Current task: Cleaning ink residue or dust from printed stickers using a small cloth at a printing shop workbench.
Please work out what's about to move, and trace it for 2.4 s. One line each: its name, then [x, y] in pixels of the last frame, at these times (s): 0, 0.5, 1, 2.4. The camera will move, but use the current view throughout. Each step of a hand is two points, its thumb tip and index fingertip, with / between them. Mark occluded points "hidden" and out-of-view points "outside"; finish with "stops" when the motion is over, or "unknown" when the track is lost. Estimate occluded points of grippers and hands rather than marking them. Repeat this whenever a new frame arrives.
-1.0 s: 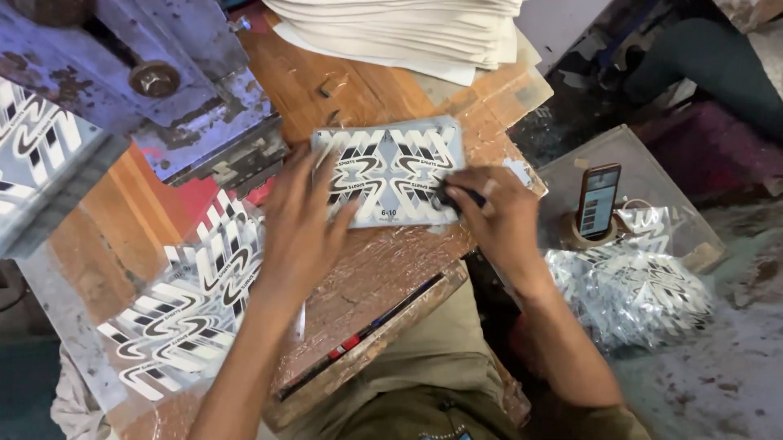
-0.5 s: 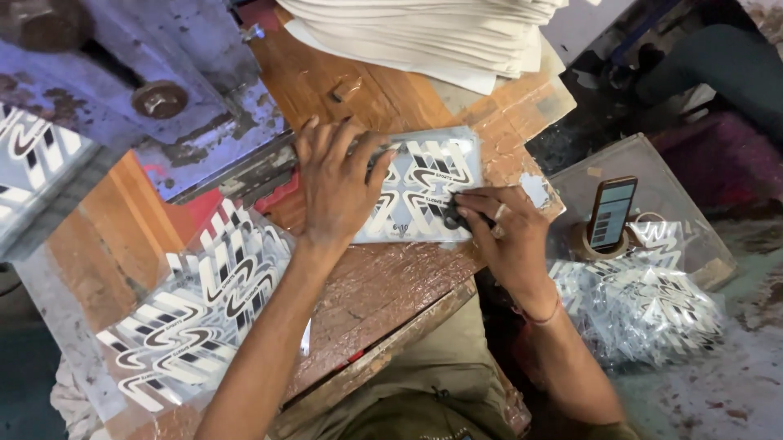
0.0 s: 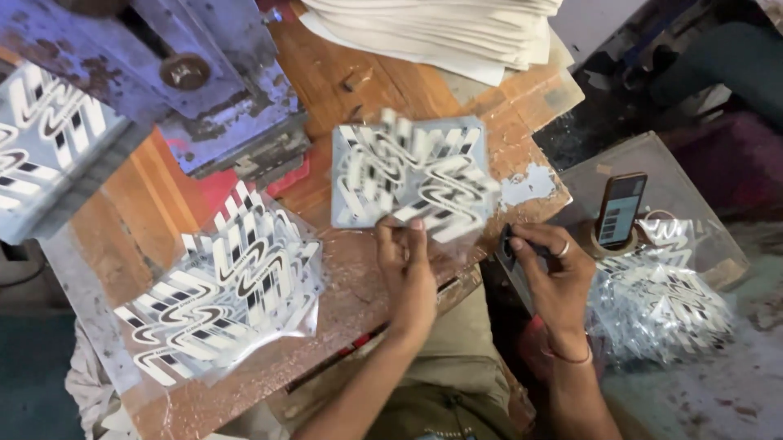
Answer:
small dark cloth: [507, 246] [504, 232] [441, 206] [506, 267]
clear sticker sheet with white and black print: [418, 181] [401, 179] [401, 179] [320, 279]
left hand: [428, 225]/[419, 209] [422, 259]/[412, 239] [395, 150]/[389, 113] [287, 248]/[271, 237]
right hand: [517, 243]/[520, 232] [512, 230]/[517, 217] [448, 208]/[443, 201] [520, 266]/[523, 253]

